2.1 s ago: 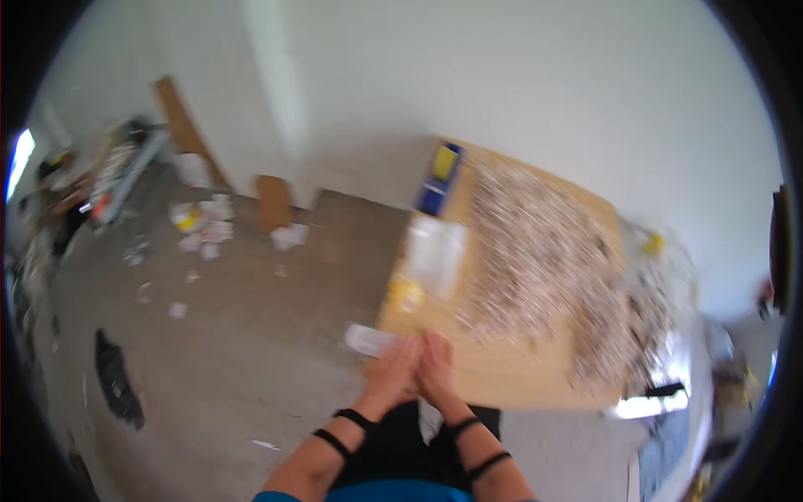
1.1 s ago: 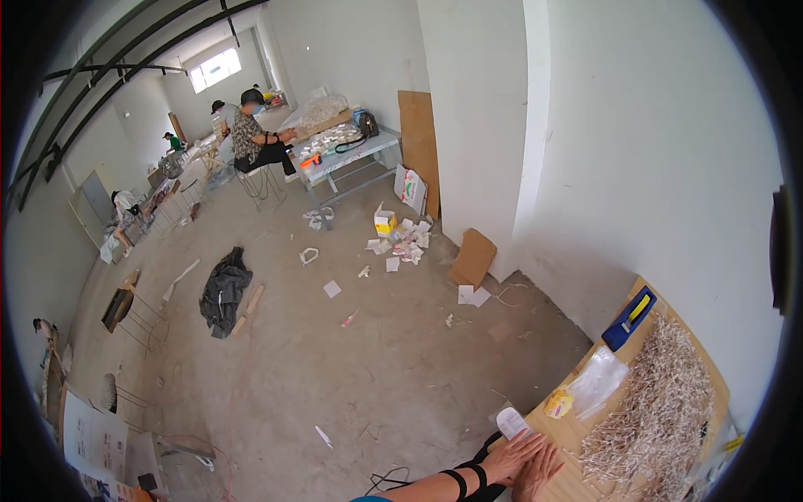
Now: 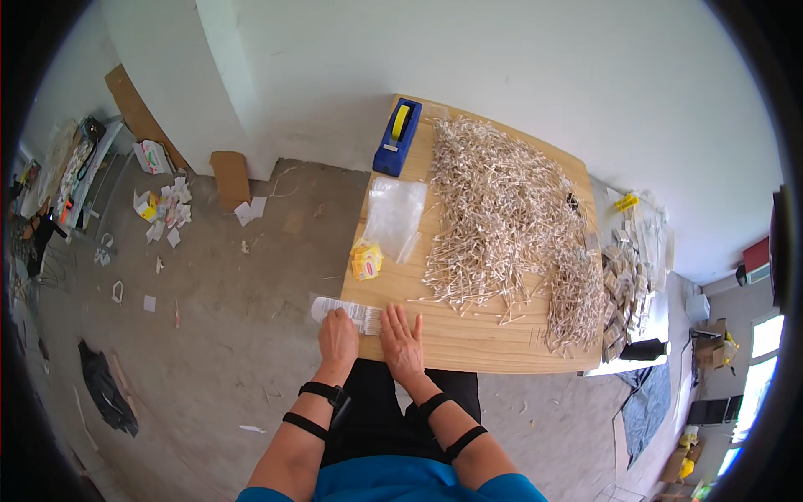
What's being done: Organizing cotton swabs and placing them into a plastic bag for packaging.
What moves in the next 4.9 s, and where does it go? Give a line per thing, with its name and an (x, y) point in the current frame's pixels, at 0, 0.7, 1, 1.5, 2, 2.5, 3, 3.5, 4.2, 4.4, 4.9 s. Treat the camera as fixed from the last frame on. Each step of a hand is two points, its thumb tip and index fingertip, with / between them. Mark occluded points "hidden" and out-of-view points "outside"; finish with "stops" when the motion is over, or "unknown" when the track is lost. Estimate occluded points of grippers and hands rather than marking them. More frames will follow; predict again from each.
yellow label card: (368, 264) (368, 264) (368, 264) (368, 264) (368, 264) (373, 262) (371, 262) (383, 272) (367, 317) (361, 315) (358, 317)
left hand: (350, 319)/(345, 319) (350, 322)/(345, 324) (352, 322)/(346, 323) (326, 307)/(330, 310) (331, 307)/(337, 312) (294, 343)/(309, 343) (282, 354)/(295, 353) (307, 350)/(313, 345) (311, 316)/(309, 319) (326, 314)/(328, 318) (332, 317)/(334, 319)
right hand: (386, 337)/(386, 312) (369, 337)/(370, 310) (361, 333)/(361, 307) (375, 317)/(379, 296) (374, 314)/(376, 296) (374, 271)/(387, 271) (372, 269)/(386, 270) (381, 274)/(391, 272) (375, 312)/(380, 317) (371, 314)/(375, 319) (367, 323)/(375, 318)

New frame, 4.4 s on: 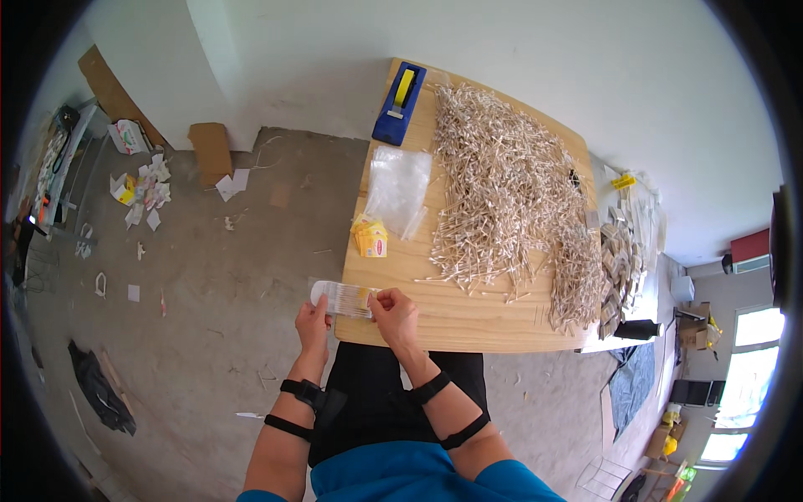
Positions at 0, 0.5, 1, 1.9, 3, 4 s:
yellow label card: (365, 299) (361, 301) (356, 301) (350, 299) (344, 298) hidden
right hand: (373, 295)/(377, 300) (368, 304)/(376, 298) (359, 298)/(369, 294) (376, 294)/(377, 279) (387, 293)/(379, 288) unknown

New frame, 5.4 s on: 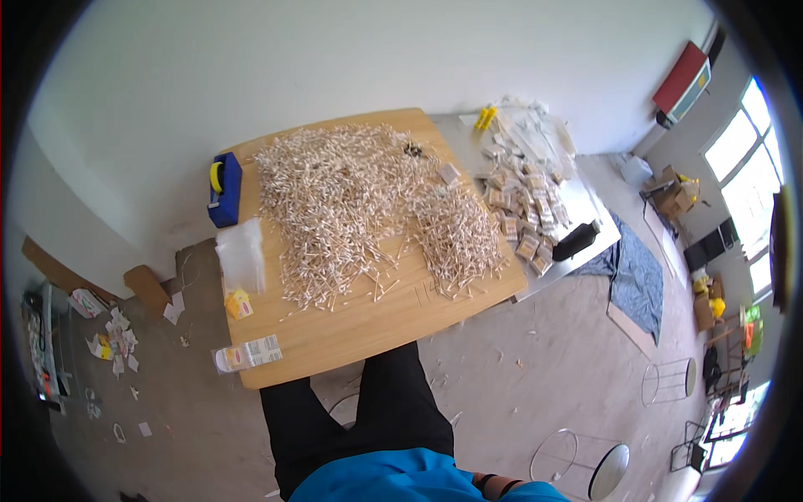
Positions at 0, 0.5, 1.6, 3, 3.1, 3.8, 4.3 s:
left hand: (299, 458)/(301, 458) outside outside (276, 375)/(236, 357) (282, 379)/(242, 361) (216, 357)/(223, 356) (229, 349)/(238, 357)
right hand: (438, 479)/(434, 476) outside outside (383, 348)/(376, 326) (383, 346)/(376, 326) (284, 348)/(277, 330) (261, 347)/(257, 330)

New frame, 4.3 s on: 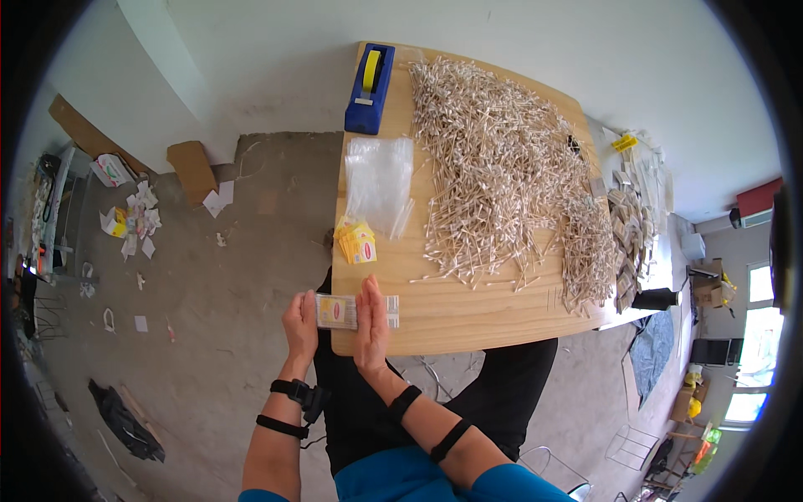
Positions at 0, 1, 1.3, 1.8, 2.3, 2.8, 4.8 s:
left hand: (311, 293)/(316, 303) (311, 292)/(314, 300) (308, 293)/(313, 305) (312, 293)/(313, 306) (309, 294)/(311, 303) (306, 294)/(311, 299) (177, 425)/(168, 391)
right hand: (362, 305)/(364, 283) (354, 299)/(364, 279) (362, 296)/(369, 276) (363, 299)/(362, 282) (374, 300)/(371, 282) (363, 313)/(364, 297) (389, 283)/(375, 313)

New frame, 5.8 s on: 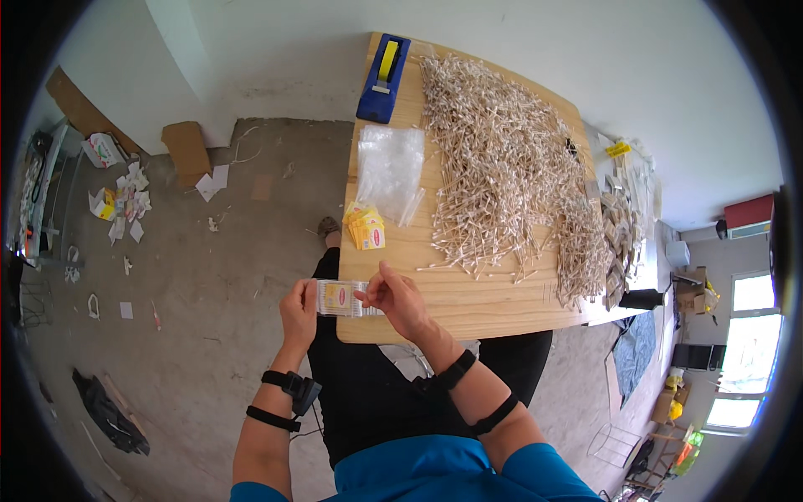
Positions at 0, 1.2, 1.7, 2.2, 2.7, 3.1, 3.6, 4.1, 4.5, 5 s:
left hand: (314, 283)/(316, 288) (310, 304)/(306, 288) (415, 285)/(414, 280) (428, 312)/(432, 288) (413, 306)/(416, 283) (439, 317)/(444, 293) (441, 325)/(445, 304) stops
right hand: (386, 260)/(373, 290) (420, 301)/(418, 293) (455, 280)/(459, 278) (492, 283)/(495, 277) (450, 299)/(453, 294) (454, 308)/(458, 297) (468, 295)/(470, 293) (496, 282)/(508, 287) (507, 270)/(509, 275) (506, 274)/(509, 280)

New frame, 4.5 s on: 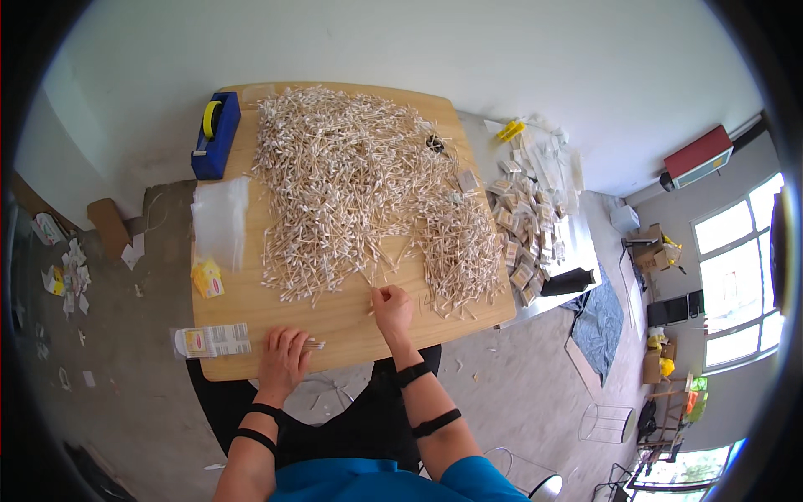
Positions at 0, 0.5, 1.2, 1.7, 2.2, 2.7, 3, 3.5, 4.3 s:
right hand: (373, 292)/(379, 296) (372, 296)/(379, 301) (398, 304)/(400, 290) (379, 315)/(383, 309) (360, 321)/(366, 311) (363, 298)/(369, 298) (350, 318)/(354, 316) (333, 292)/(334, 284) (357, 320)/(355, 310)

